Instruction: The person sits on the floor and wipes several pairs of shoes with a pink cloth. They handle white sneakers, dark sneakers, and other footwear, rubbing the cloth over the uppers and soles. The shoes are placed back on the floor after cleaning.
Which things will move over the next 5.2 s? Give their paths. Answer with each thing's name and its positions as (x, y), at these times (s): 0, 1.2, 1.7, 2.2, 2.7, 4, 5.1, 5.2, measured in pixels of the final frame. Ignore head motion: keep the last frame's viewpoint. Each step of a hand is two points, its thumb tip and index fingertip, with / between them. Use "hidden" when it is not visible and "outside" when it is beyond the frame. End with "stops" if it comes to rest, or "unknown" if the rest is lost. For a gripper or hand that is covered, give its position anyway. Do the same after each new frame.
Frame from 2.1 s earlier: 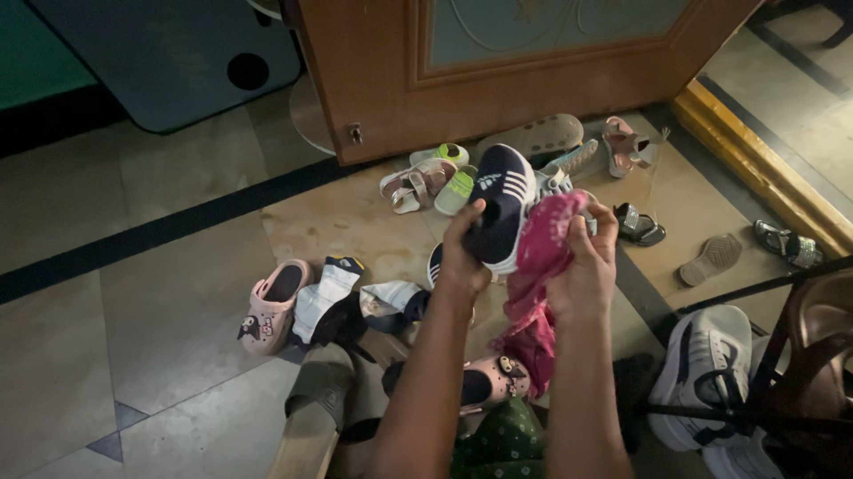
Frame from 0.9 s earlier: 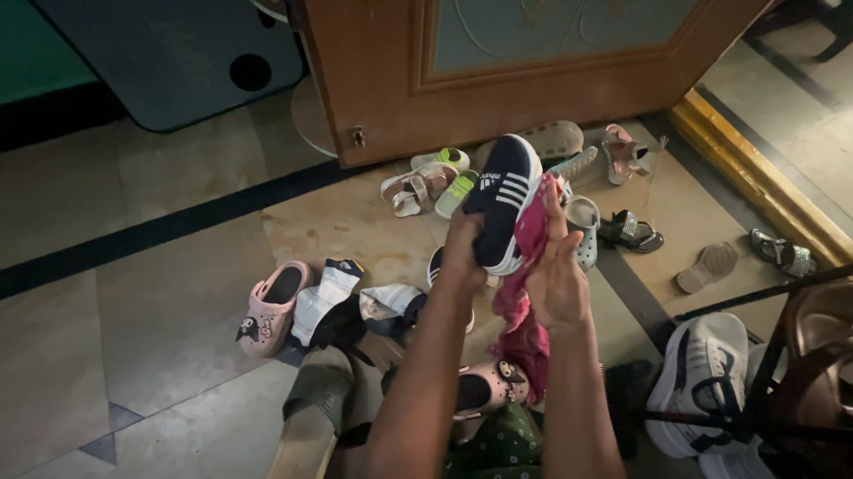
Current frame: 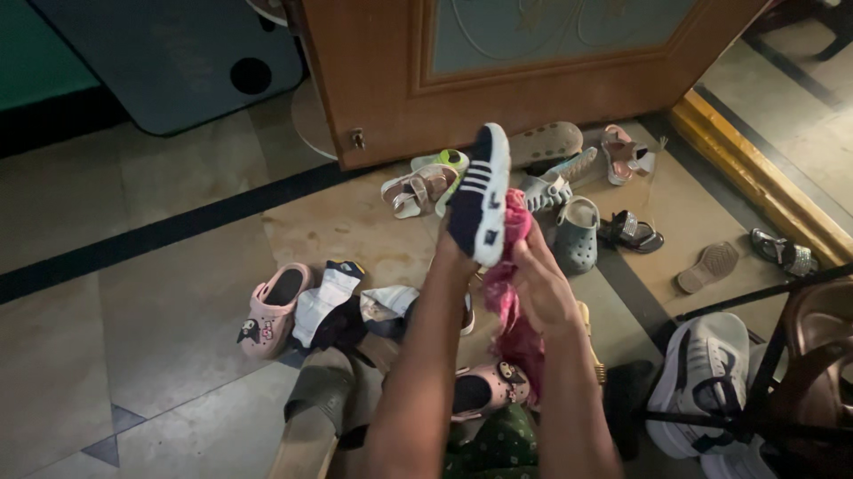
navy sneaker with white stripes: (481, 194) (464, 200) (462, 197) (496, 199) (513, 249) (533, 260) (524, 237) (527, 235)
pink cloth: (508, 286) (528, 291) (521, 299) (523, 304) (522, 288) (540, 304) (566, 193) (585, 203)
left hand: (474, 187)/(491, 176) (451, 204)/(456, 189) (461, 207)/(430, 180) (466, 196)/(467, 175) (509, 219)/(505, 186) (522, 244)/(533, 217) (513, 219)/(518, 203) (517, 219)/(522, 201)
right hand: (523, 240)/(513, 205) (532, 254)/(525, 223) (531, 254)/(531, 227) (540, 252)/(543, 220) (528, 232)/(514, 216) (585, 224)/(584, 188) (529, 216)/(550, 177) (534, 212)/(562, 174)

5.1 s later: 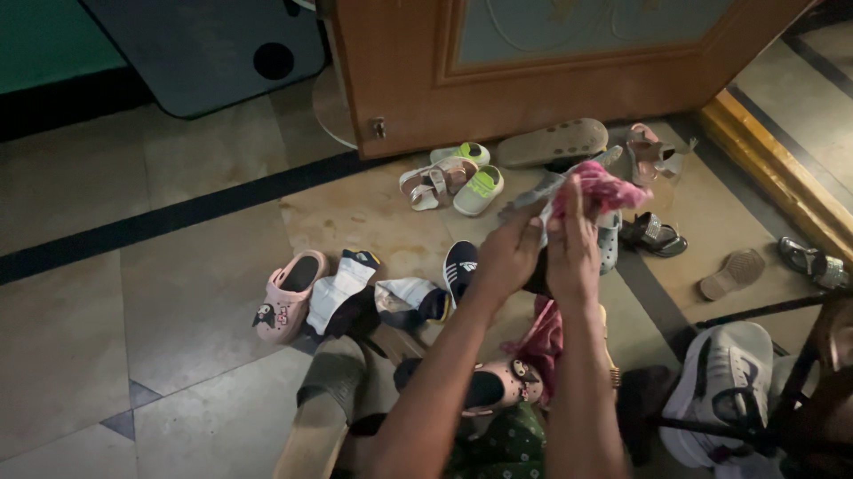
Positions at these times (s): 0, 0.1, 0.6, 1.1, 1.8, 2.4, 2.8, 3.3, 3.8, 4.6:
navy sneaker with white stripes: (544, 239) (548, 238) (531, 237) (545, 246) (512, 203) (518, 187) (539, 205) (597, 216) (567, 197) (525, 193)
pink cloth: (590, 197) (609, 207) (580, 214) (559, 292) (560, 288) (539, 302) (540, 339) (547, 344) (551, 325) (553, 305)
left hand: (533, 221)/(539, 205) (538, 221)/(543, 204) (521, 218)/(522, 198) (528, 237)/(534, 212) (479, 196)/(493, 191) (487, 183)/(502, 184) (516, 197)/(519, 197) (582, 205)/(578, 185) (545, 184)/(544, 181) (500, 186)/(504, 178)
right hand: (552, 218)/(574, 180) (556, 215)/(586, 177) (537, 225)/(551, 186) (608, 215)/(575, 194) (591, 239)/(587, 225) (535, 292)/(525, 227) (520, 279)/(541, 220) (538, 256)/(561, 215) (536, 273)/(555, 255) (547, 276)/(548, 237)

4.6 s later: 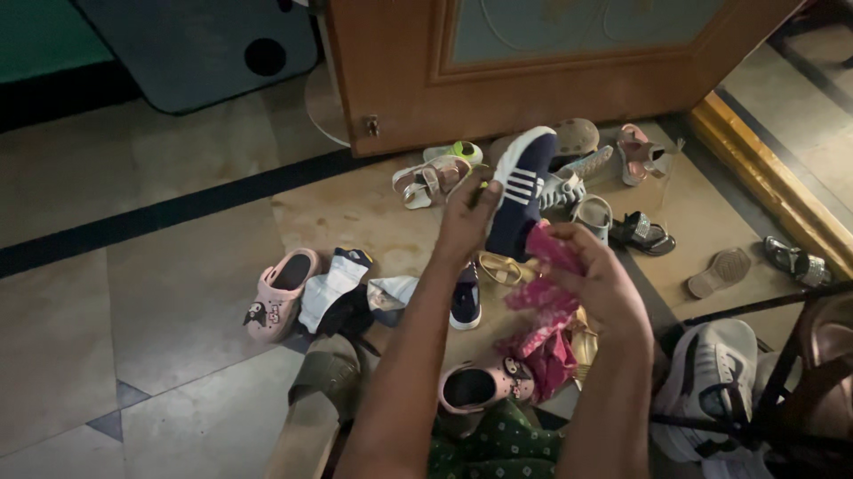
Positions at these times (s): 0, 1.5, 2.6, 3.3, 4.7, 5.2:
navy sneaker with white stripes: (521, 192) (527, 215) (525, 241) (530, 261) (509, 211) (529, 217)
left hand: (496, 184)/(500, 176) (498, 203)/(515, 200) (512, 227)/(515, 225) (533, 240)/(525, 224) (478, 212)/(489, 204) (499, 212)/(517, 208)
right hand: (541, 275)/(543, 236) (561, 242)/(569, 219) (572, 233)/(562, 198) (570, 236)/(557, 209) (548, 252)/(546, 235) (565, 237)/(568, 218)

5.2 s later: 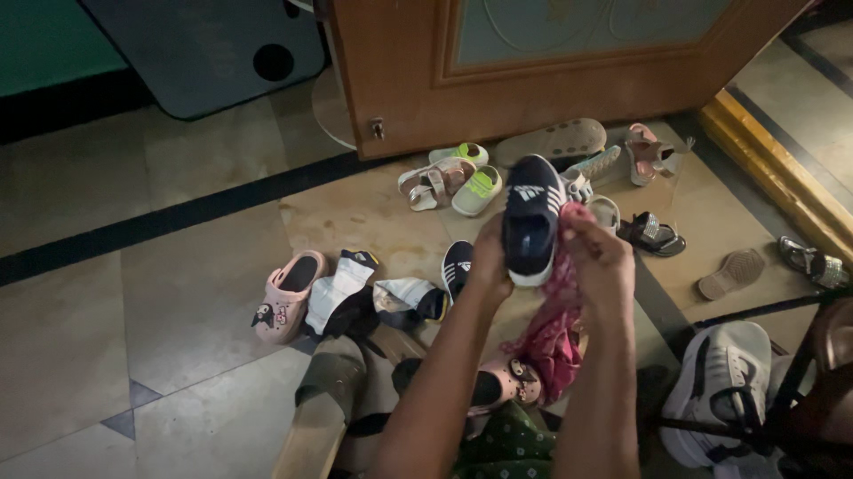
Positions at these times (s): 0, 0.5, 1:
navy sneaker with white stripes: (532, 218) (514, 201) (524, 188)
left hand: (501, 214)/(520, 210) (479, 202)/(516, 186) (499, 195)/(475, 189)
right hand: (568, 238)/(570, 219) (557, 257)/(561, 247) (543, 250)/(551, 234)

